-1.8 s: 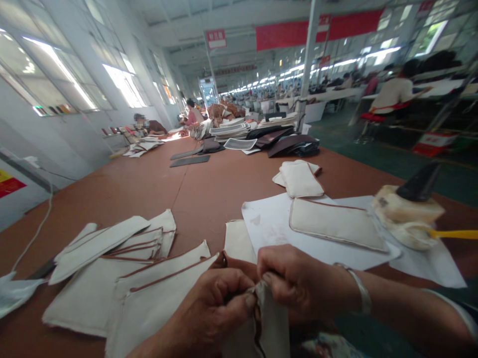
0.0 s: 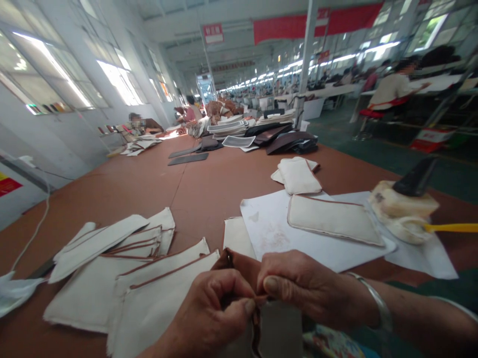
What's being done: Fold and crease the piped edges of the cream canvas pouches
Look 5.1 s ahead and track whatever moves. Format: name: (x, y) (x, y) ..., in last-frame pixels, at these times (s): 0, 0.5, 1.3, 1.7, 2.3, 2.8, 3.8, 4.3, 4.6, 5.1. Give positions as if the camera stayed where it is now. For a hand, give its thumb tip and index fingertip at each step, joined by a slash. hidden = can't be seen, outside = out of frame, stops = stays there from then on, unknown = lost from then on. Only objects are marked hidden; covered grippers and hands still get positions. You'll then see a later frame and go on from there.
cream canvas pouch with brown lining: (265, 320) (266, 319) (262, 312) (263, 315) (265, 322) (266, 323) (249, 313) (243, 287) (252, 299) (256, 304)
left hand: (254, 304)/(249, 316) (253, 299)/(249, 304) (239, 291)/(246, 301) (234, 308)/(249, 297) (247, 315)/(253, 318) (245, 308)/(248, 311) (247, 272)/(236, 286) (247, 314)/(241, 295) (268, 332)/(251, 301) (267, 319)/(255, 313)
right hand: (267, 281)/(275, 305) (258, 288)/(268, 302) (255, 288)/(260, 307) (268, 305)/(270, 311) (277, 311)/(272, 316) (276, 310)/(270, 311) (245, 295)/(251, 280) (265, 266)/(265, 266) (277, 307)/(261, 294) (267, 296)/(269, 303)

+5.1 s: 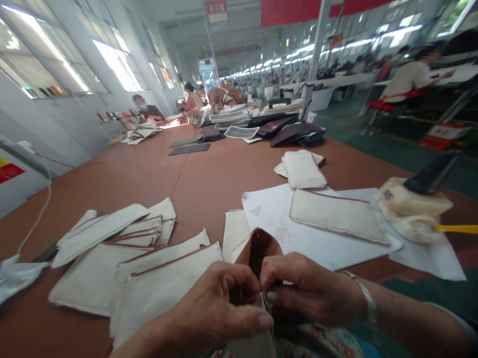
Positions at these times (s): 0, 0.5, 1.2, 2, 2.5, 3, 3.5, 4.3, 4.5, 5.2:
cream canvas pouch with brown lining: (258, 303) (262, 305) (264, 303) (264, 309) (260, 323) (266, 326) (274, 321) (272, 319) (262, 295) (299, 157)
left hand: (270, 320)/(257, 312) (260, 301)/(259, 310) (243, 284)/(245, 298) (258, 293)/(261, 312) (270, 301)/(259, 316) (271, 311)/(258, 326) (253, 334)/(251, 316) (269, 321)/(264, 327) (272, 308)/(253, 341) (224, 215)/(222, 210)
right hand: (270, 297)/(272, 303) (263, 314)/(267, 297) (260, 296)/(265, 298) (271, 296)/(263, 297) (285, 320)/(270, 313) (273, 314)/(283, 316) (280, 306)/(288, 321) (285, 317)/(280, 331) (277, 308)/(277, 320) (323, 140)/(322, 142)

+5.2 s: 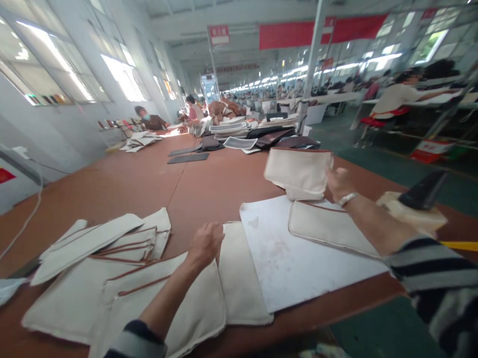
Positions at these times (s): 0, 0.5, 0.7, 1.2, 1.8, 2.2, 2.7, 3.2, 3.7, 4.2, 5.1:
cream canvas pouch with brown lining: (297, 171) (302, 181) stops
cream canvas pouch with brown lining: (240, 273) (236, 251) (228, 205) (227, 257) (256, 349) (259, 347) (262, 335) (263, 333) (267, 335) (267, 338) (270, 342)
left hand: (222, 228)/(219, 223) (233, 205)/(232, 206) (232, 192)/(231, 193) (231, 201)/(222, 206) outside/(246, 350) (263, 356)/(258, 329) (266, 317)/(259, 317) (266, 313)/(265, 317) (265, 306)/(262, 328) (261, 320)/(264, 328) (272, 332)/(258, 341)
right hand: (320, 156)/(319, 157) (272, 254)/(266, 242) (258, 265)/(242, 251) (224, 285)/(222, 280) (274, 312)/(270, 311) (265, 317)/(271, 321) (268, 301)/(275, 313) (270, 300)/(276, 312) (262, 312)/(271, 306) (278, 319)/(273, 325) (284, 325)/(288, 336)

